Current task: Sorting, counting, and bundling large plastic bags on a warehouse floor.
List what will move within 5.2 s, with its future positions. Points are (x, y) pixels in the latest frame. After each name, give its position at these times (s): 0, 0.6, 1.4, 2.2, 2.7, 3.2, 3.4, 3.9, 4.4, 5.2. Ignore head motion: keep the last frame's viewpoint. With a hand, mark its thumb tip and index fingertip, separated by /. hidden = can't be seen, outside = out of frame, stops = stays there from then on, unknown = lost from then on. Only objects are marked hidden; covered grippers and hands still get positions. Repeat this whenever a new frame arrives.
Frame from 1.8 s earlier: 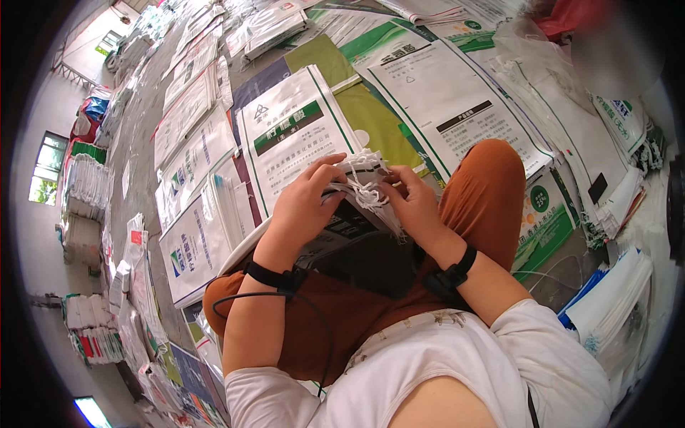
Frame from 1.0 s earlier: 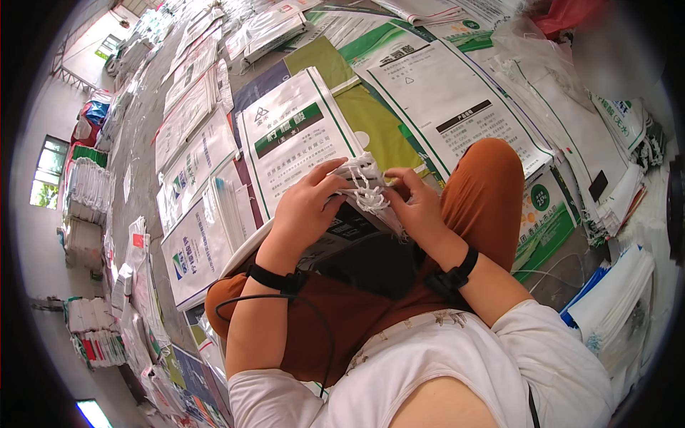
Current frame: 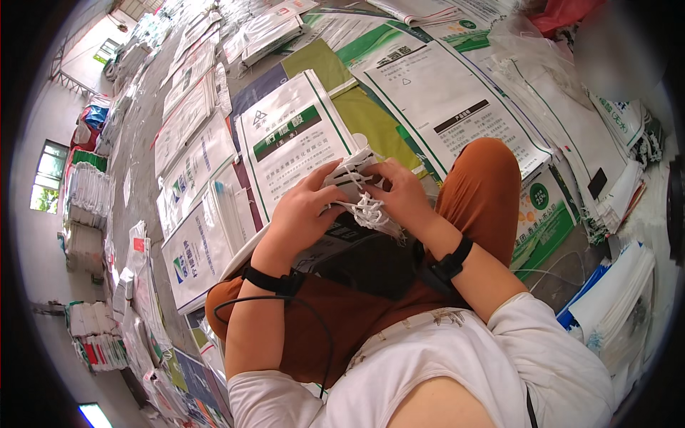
bundle of white bags with green label near the stitched end: (337, 221) (336, 221) (334, 223) (334, 223) (334, 222) (333, 222) (333, 221) (337, 220) (331, 218) (313, 197)
right hand: (366, 189)/(368, 177) (371, 194)/(376, 187) (372, 204)/(365, 197) (380, 203)/(377, 195) (364, 185)/(367, 169) (372, 188)/(374, 180) (385, 189)/(384, 177) (393, 180)/(396, 167) (383, 211)/(373, 201) (374, 172)/(368, 163)

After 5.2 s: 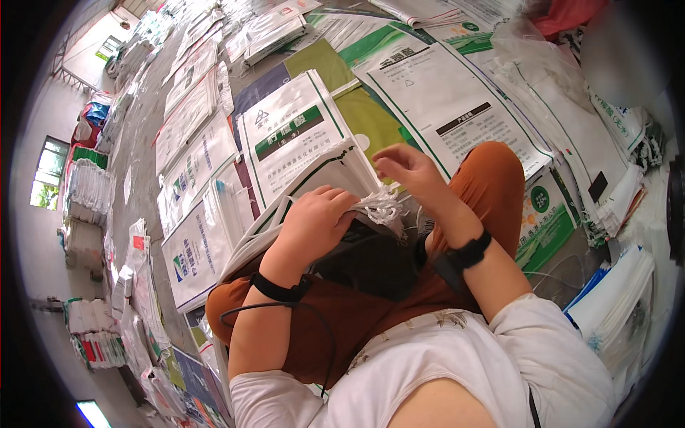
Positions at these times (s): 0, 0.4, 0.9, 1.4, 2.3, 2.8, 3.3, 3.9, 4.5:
bundle of white bags with green label near the stitched end: (316, 198) (308, 194) (306, 191) (311, 220) (277, 233) (275, 240) (276, 238) (268, 255) (274, 253)
left hand: (352, 217)/(351, 206) (353, 222)/(357, 211) (354, 219)/(354, 208) (346, 207)/(350, 196) (343, 212)/(349, 196) (250, 253)/(241, 253) (259, 226)/(257, 230) (218, 293)/(215, 294) (242, 340)/(221, 328)
right hand: (376, 174)/(370, 165) (351, 176)/(349, 153) (339, 168)/(342, 155) (391, 194)/(381, 182) (363, 211)/(364, 190) (365, 203)/(367, 186) (367, 198)/(370, 182) (369, 194)/(374, 183) (367, 189)/(367, 173)

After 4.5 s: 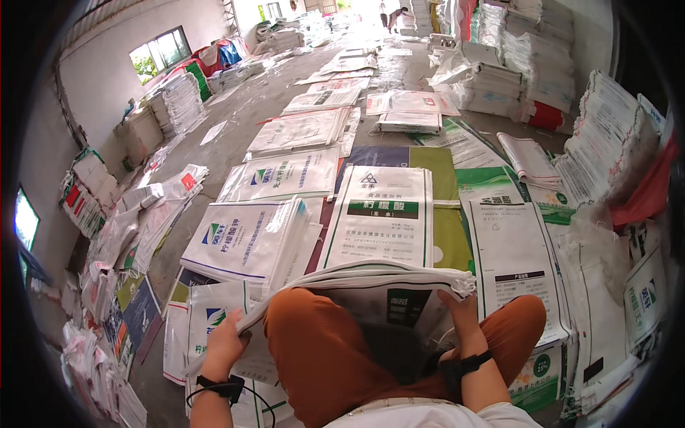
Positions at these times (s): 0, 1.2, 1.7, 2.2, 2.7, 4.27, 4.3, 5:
bundle of white bags with green label near the stitched end: (342, 294) (330, 280) (341, 289) (355, 252) (491, 197) (511, 264) stops
left hand: (249, 335)/(238, 313) (230, 333)/(224, 325) (234, 334)/(229, 326) (234, 274)/(226, 269) (399, 162)/(387, 154) (478, 287)/(472, 298) (479, 288)/(471, 300) (482, 261)/(482, 259)
right hand: (440, 292)/(446, 281) (421, 296)/(423, 287) (419, 307)/(422, 296) (434, 247)/(438, 242) (560, 230)/(563, 226) (550, 327)/(547, 330) (551, 325)/(547, 328) (552, 326)/(553, 330)

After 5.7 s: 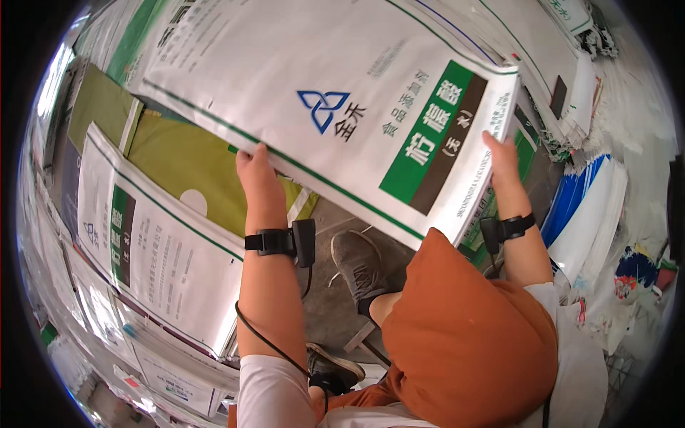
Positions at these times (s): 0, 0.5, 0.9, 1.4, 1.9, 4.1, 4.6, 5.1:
bundle of white bags with green label near the stitched end: (321, 75) (322, 74) (319, 69) (333, 73) (330, 64) (300, 51) stops
left hand: (272, 140)/(269, 137) (327, 183)/(316, 170) (354, 177)/(341, 160) (343, 168)/(334, 162) (313, 152)/(284, 148) unknown
right hand: (486, 131)/(487, 132) (472, 135)/(483, 138) (474, 132)/(496, 128) (475, 137)/(490, 131) (472, 137)/(490, 131) unknown

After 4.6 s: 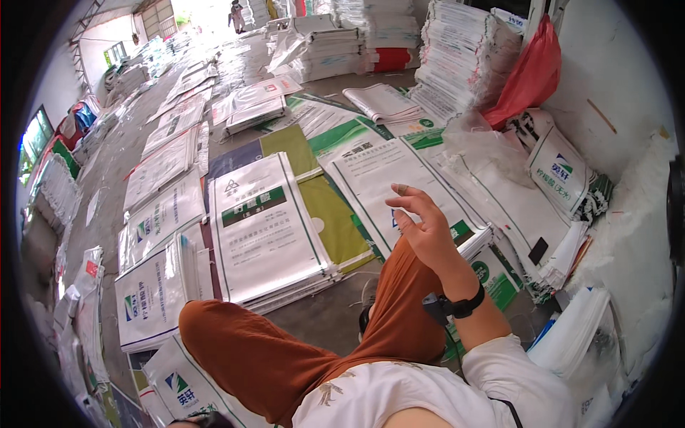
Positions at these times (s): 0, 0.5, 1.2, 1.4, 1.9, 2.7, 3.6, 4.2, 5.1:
stack of white bags with green label and border: (262, 227) (262, 227) (262, 227) (262, 227) (262, 232) (260, 231) (277, 226) stops
right hand: (395, 217)/(387, 206) (391, 221)/(383, 212) (296, 223)/(290, 224) (304, 240)/(303, 241) (330, 267)/(345, 265) (322, 270)/(328, 275) (312, 257)/(312, 257) (314, 216)/(309, 214) (359, 211)/(359, 209)

